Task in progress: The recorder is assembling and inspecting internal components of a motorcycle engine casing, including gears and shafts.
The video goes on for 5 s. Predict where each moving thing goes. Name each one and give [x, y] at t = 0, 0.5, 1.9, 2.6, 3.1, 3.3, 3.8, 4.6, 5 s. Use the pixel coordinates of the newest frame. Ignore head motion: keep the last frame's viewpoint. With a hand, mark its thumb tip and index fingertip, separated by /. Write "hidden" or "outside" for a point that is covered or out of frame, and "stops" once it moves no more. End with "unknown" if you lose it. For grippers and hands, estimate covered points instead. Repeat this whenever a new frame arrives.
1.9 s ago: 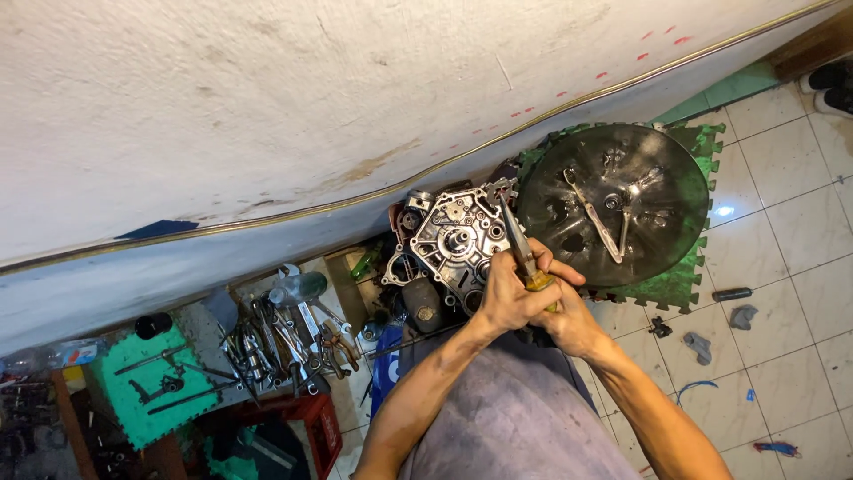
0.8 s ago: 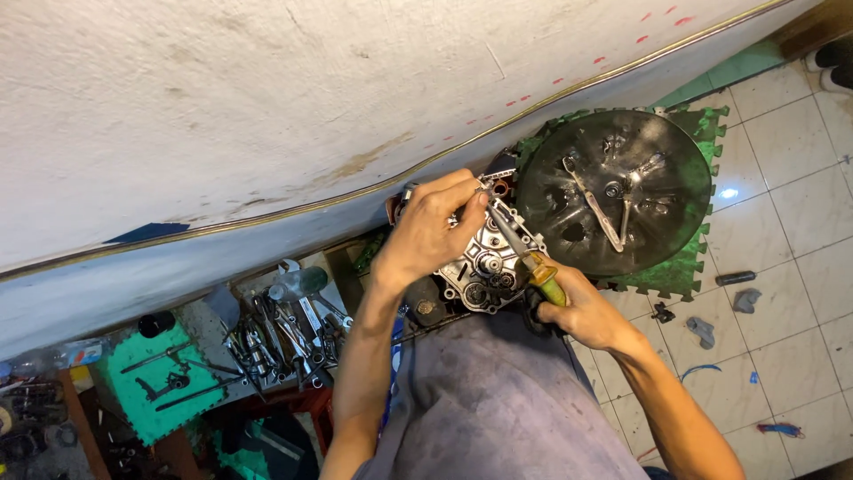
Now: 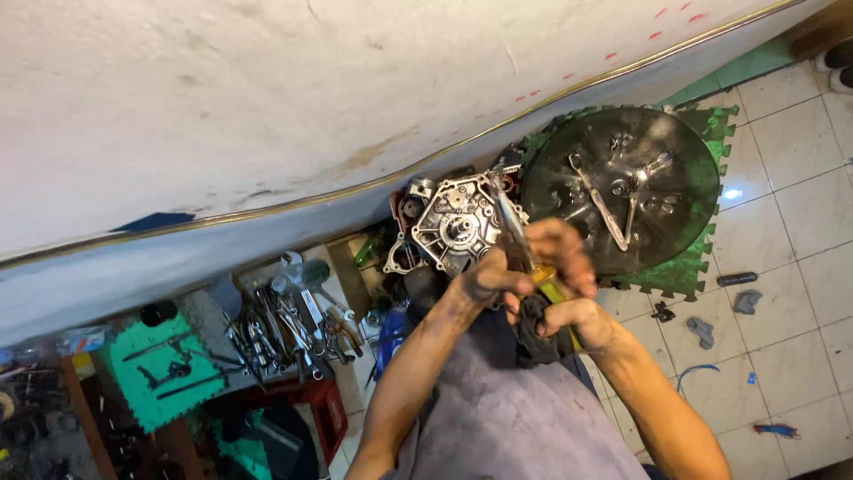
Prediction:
yellow-handled long-nose pliers: [529, 260] [520, 256] [553, 260] [541, 268] [540, 269] [538, 269] [539, 275] [547, 266] [610, 243]
black rag: [537, 336] [550, 346] [547, 314] [533, 320] [533, 321] [532, 320] [530, 324] [551, 314] [572, 294]
small metal ring clip: [494, 179] [494, 193] [480, 204] [499, 213] [496, 219] [494, 221] [488, 220] [491, 226] [445, 220]
left hand: [542, 289]/[573, 242] [555, 277]/[525, 275] [480, 209]/[499, 181] [499, 239]/[504, 181] [494, 230]/[488, 204] [492, 226]/[488, 209] [493, 229]/[494, 213] [501, 235]/[505, 221] [451, 224]/[459, 201]
right hand: [555, 326]/[519, 286] [562, 340]/[522, 311] [547, 309]/[533, 255] [534, 316]/[526, 253] [538, 318]/[524, 250] [535, 317]/[520, 252] [533, 320]/[519, 270] [549, 306]/[541, 258] [580, 294]/[569, 250]

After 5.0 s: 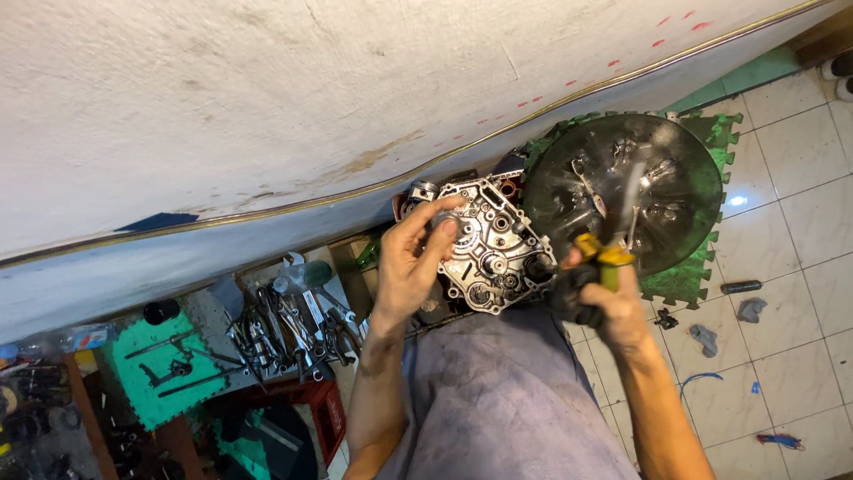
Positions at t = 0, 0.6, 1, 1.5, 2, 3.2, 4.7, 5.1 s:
yellow-handled long-nose pliers: [613, 245] [593, 259] [583, 263] [570, 262] [563, 261] [550, 267] [526, 267] [527, 267]
black rag: [574, 296] [566, 310] [557, 310] [548, 308] [543, 308] [534, 312] [527, 314] [527, 315]
small metal ring clip: [446, 221] [449, 228] [457, 229] [455, 231] [456, 228] [460, 226] [472, 221] [472, 222]
left hand: [452, 226]/[460, 202] [454, 236]/[446, 207] [467, 238]/[458, 212] [467, 239]/[457, 215] [461, 237]/[465, 210] [462, 237]/[471, 216] [478, 239]/[477, 207] [479, 239]/[476, 207]
right hand: [582, 297]/[572, 252] [571, 305]/[566, 274] [561, 305]/[555, 279] [552, 304]/[545, 278] [545, 305]/[539, 280] [535, 311]/[531, 282] [527, 315]/[520, 290] [526, 314]/[520, 287]

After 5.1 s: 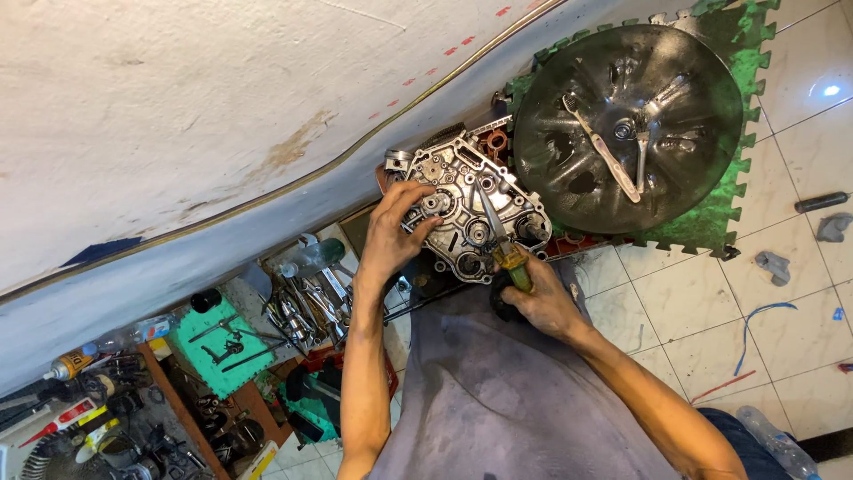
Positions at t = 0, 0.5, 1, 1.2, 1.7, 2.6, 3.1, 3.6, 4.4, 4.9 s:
yellow-handled long-nose pliers: [504, 245] [501, 242] [474, 214] [473, 217] [456, 231] [458, 225] [478, 205] [475, 208] [501, 223] [527, 279]
black rag: [505, 296] [504, 295] [462, 257] [462, 259] [458, 263] [455, 259] [467, 251] [465, 255] [485, 277] [461, 312]
left hand: [442, 222]/[434, 189] [442, 224]/[439, 191] [434, 221]/[429, 183] [422, 208]/[421, 198] [423, 202]/[423, 197] [420, 204]/[420, 198] [418, 206]/[420, 194] [419, 205]/[422, 197] [412, 217]/[411, 209] [460, 315]/[460, 286]
right hand: [504, 295]/[497, 267] [503, 295]/[497, 268] [468, 261]/[453, 210] [467, 265]/[451, 212] [459, 264]/[447, 212] [458, 262]/[448, 205] [469, 252]/[448, 204] [469, 256]/[447, 204] [485, 281]/[466, 247] [481, 307]/[485, 279]

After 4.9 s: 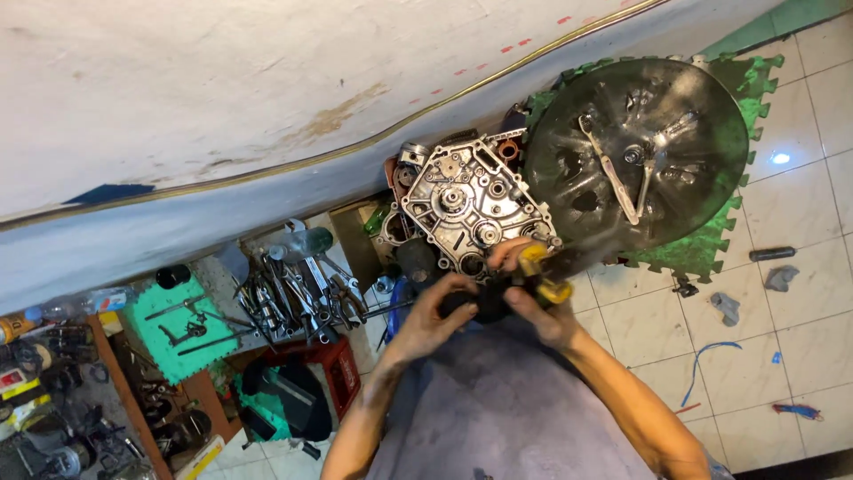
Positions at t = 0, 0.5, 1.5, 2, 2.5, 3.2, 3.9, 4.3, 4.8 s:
yellow-handled long-nose pliers: [553, 272] [585, 265] [392, 282] [383, 275] [387, 247] [386, 235] stops
black rag: [480, 301] [396, 258] [434, 257] stops
left hand: [470, 309]/[473, 280] [385, 254]/[388, 247] [375, 262]/[386, 262] [397, 268]/[386, 245] [403, 233]/[398, 223] [371, 227]/[372, 221] [488, 286]/[479, 283] [483, 276]/[499, 243] [502, 270]/[508, 251]
right hand: [507, 295]/[513, 268] [535, 278]/[545, 262] [432, 333]/[419, 292] [441, 323]/[430, 308] [442, 325]/[431, 311] [580, 253]/[572, 246] [536, 209]/[530, 201] [535, 197]/[528, 192] [554, 204]/[547, 199]

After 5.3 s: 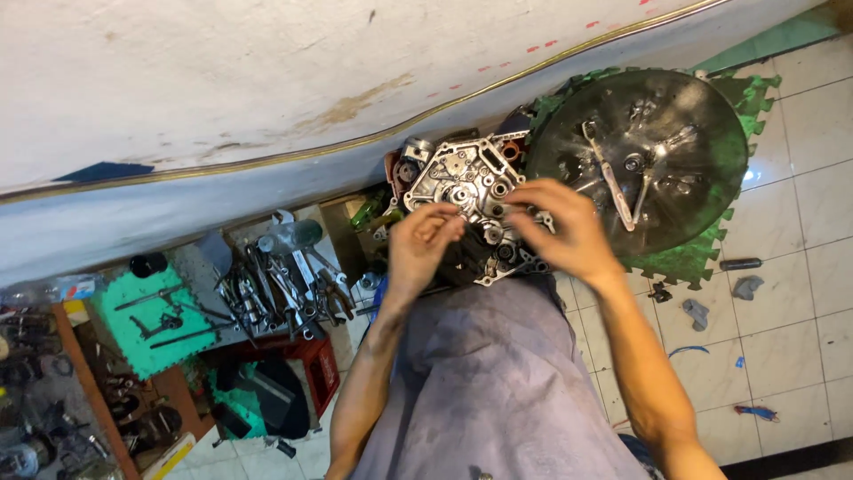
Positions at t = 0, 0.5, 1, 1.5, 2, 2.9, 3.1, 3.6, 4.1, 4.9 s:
left hand: [458, 223]/[458, 209] [451, 210]/[453, 188] [459, 214]/[449, 180] [464, 215]/[451, 185] [465, 214]/[453, 183] stops
right hand: [510, 217]/[507, 198] [466, 208]/[459, 187] [467, 208]/[458, 188] [465, 208]/[461, 189] [466, 211]/[455, 189] [475, 205]/[472, 193] [478, 200]/[471, 189] [485, 206]/[473, 197] [485, 200]/[464, 186] [497, 210]/[494, 191]

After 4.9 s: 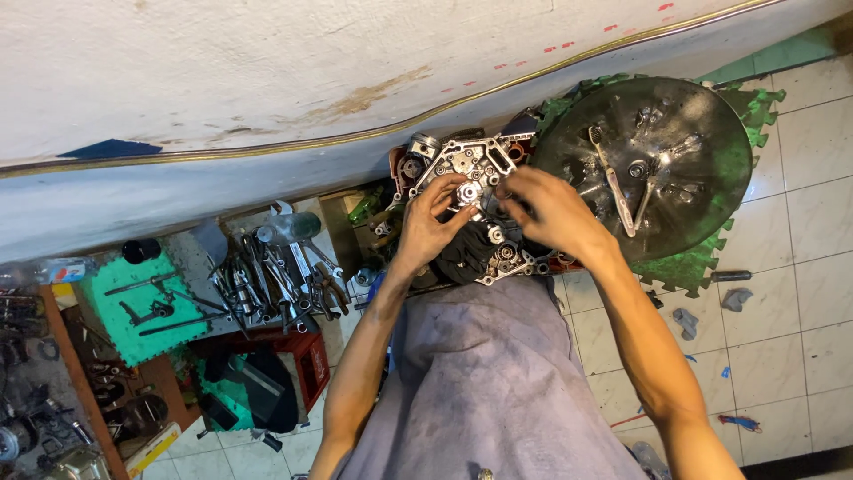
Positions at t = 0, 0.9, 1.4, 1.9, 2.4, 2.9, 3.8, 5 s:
left hand: [476, 211]/[467, 180] [454, 214]/[436, 195] [500, 246]/[506, 219] [502, 248]/[504, 223] [505, 252]/[485, 232] [504, 249]/[495, 209] [491, 248]/[496, 217] [496, 249]/[500, 223]
right hand: [505, 206]/[503, 187] [489, 243]/[506, 222] [498, 244]/[503, 223] [500, 245]/[504, 223] [507, 248]/[505, 224] [504, 246]/[504, 222] [505, 251]/[513, 229] [498, 244]/[515, 210]

